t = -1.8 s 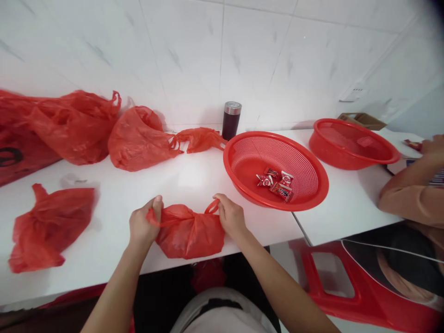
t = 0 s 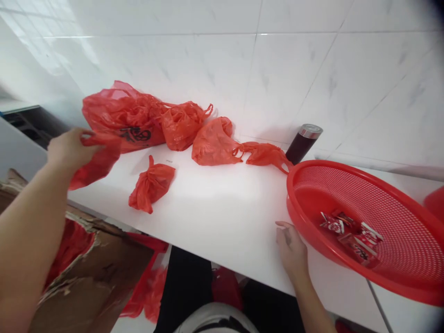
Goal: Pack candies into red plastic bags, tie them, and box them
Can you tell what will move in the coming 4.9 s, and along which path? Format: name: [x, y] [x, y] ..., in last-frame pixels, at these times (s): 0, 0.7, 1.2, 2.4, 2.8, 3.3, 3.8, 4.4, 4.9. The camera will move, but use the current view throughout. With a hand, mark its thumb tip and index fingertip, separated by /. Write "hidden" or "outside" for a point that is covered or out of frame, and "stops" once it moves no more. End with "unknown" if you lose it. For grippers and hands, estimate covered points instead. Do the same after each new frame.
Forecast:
red plastic bag of candies: [96, 159] [101, 177] stops
red plastic bag of candies: [151, 186] [154, 193] hidden [167, 180] stops
red plastic bag with loop handles: [265, 154] [265, 154] [262, 154] [237, 232] [229, 236] [261, 273] [287, 239] [293, 230] [310, 236]
handful of red and white wrapped candies: [352, 236] [352, 236] [352, 236] [352, 236] [352, 236] [340, 211] outside [304, 220] [316, 225]
left hand: [102, 140]/[85, 136] [148, 183]/[148, 181] unknown
right hand: [279, 230]/[276, 225] [258, 184]/[257, 176] [261, 155]/[264, 146] [275, 222]/[282, 223] [328, 213]/[330, 201] [348, 198]/[345, 199] [390, 174]/[378, 168] unknown

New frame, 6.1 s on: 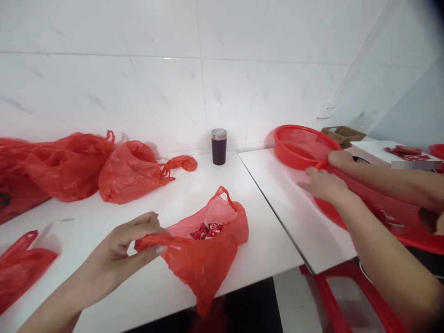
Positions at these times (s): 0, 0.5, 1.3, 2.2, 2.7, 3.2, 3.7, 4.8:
red plastic bag with loop handles: [206, 248] [194, 253] [160, 233] [151, 257] [169, 256] [171, 261] [185, 253] [183, 252]
red perforated plastic basket: [378, 208] [305, 188] [286, 177] stops
handful of red and white wrapped candies: [207, 230] [187, 243] hidden hidden hidden hidden hidden hidden
left hand: [161, 245]/[169, 245] [143, 237]/[153, 230] outside/[13, 237] [150, 209]/[159, 222] [148, 245]/[158, 246] [147, 238]/[160, 223] [152, 239]/[160, 237] [146, 242]/[147, 255]
right hand: [295, 182]/[300, 174] [257, 187]/[253, 176] [221, 153]/[221, 147] [156, 235]/[156, 232] [166, 223]/[154, 219] [196, 222]/[192, 229] [190, 231]/[199, 225] [220, 217]/[233, 222]

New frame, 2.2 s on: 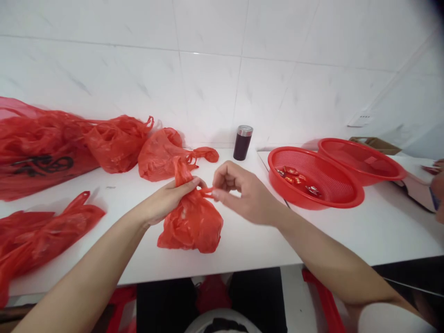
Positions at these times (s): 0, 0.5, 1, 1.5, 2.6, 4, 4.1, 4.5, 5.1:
red plastic bag with loop handles: [192, 220] [201, 225] [202, 229] [209, 228] [205, 228] [88, 227] stops
thin red plastic bag: [205, 154] [205, 154] [205, 154] [205, 154] [205, 154] [205, 154] [203, 154] [214, 173] [192, 209]
left hand: [200, 180]/[202, 193] [193, 210]/[200, 212] [189, 205]/[198, 196] [186, 209]/[190, 211] [176, 214]/[174, 225] [141, 237]/[144, 228] [162, 248]/[167, 239] [159, 251]/[164, 242] [155, 209]/[161, 208]
right hand: [214, 197]/[215, 194] [207, 195]/[197, 191] [228, 200]/[224, 205] [216, 210]/[224, 207] [240, 204]/[252, 211] [215, 171]/[214, 168] [208, 164]/[207, 158] [222, 180]/[221, 179] [237, 211]/[234, 214]

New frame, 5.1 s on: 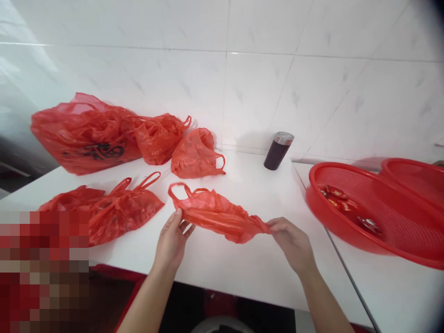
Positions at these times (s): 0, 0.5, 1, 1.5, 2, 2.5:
thin red plastic bag: [219, 216] [216, 229] [205, 212] [225, 218] [230, 210] [220, 242]
left hand: [185, 210]/[190, 210] [200, 227]/[200, 225] [169, 221]/[168, 223] [209, 237]/[213, 233] [197, 230]/[211, 214] [168, 256]/[184, 231]
right hand: [270, 232]/[266, 235] [230, 234]/[219, 227] [246, 209]/[246, 210] [250, 210]/[249, 214] [254, 226]/[249, 222] [275, 246]/[264, 233]

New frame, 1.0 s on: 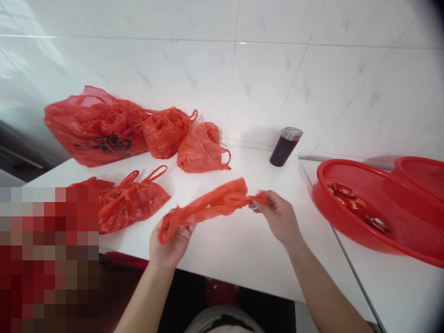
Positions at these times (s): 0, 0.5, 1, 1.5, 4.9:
thin red plastic bag: [212, 205] [231, 211] [235, 204] [225, 234] [255, 268]
handful of red and gold wrapped candies: [356, 205] [356, 205] [356, 205] hidden [340, 220]
left hand: [177, 213]/[176, 214] [215, 229]/[220, 225] [203, 222]/[217, 207] [175, 245]/[190, 223] [214, 252]/[220, 230]
right hand: [253, 202]/[253, 204] [257, 204]/[256, 208] [261, 219]/[256, 215] [280, 241]/[269, 228] [307, 195]/[307, 192]

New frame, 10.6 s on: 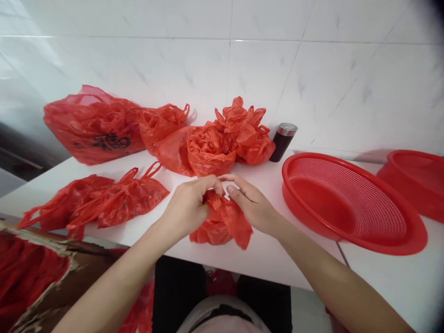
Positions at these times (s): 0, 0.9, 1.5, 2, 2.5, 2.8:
thin red plastic bag: [221, 220] [230, 223] [236, 217] [232, 216] [242, 227] [137, 229]
left hand: [205, 201]/[219, 199] [217, 203]/[220, 209] [218, 194]/[217, 198] [204, 192]/[200, 204] [235, 211]/[234, 210] [111, 224]/[121, 222]
right hand: [227, 185]/[218, 180] [235, 214]/[241, 207] [254, 213]/[255, 214] [256, 207]/[270, 216] [266, 207]/[272, 211] [255, 213]/[263, 214]

